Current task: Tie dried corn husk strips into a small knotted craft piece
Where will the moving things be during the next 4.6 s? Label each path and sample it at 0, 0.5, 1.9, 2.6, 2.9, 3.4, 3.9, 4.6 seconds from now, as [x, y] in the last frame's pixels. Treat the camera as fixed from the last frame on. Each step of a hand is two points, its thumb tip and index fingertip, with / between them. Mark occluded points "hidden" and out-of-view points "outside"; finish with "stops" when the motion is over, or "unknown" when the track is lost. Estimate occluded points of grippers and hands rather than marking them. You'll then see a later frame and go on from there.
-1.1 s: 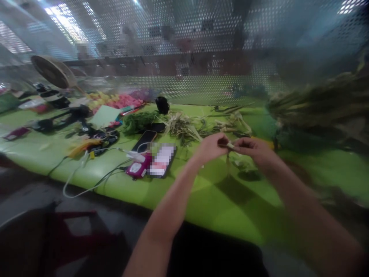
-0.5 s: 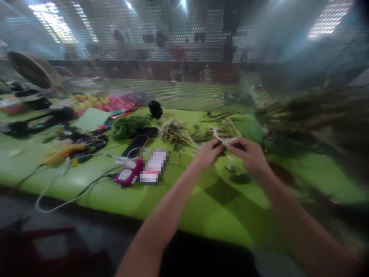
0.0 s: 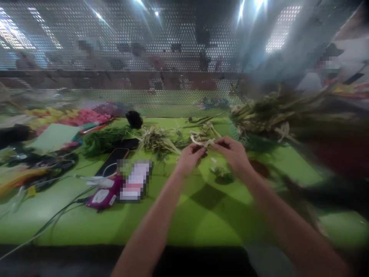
knotted pale corn husk strips: [206, 144] [206, 146] [206, 149] [206, 150] [206, 149] [206, 152] [208, 152] [193, 146]
left hand: [208, 148]/[206, 147] [210, 149]/[207, 145] [208, 150]/[206, 149] [210, 151]/[208, 150] [208, 150]/[205, 150] [211, 151]/[208, 151] [211, 153]/[209, 153] [195, 143]/[192, 143]
right hand: [213, 146]/[214, 145] [211, 147]/[213, 147] [210, 151]/[214, 155] [210, 153]/[205, 147] [209, 152]/[207, 145] [213, 151]/[213, 152] [212, 150]/[213, 152] [226, 156]/[221, 155]

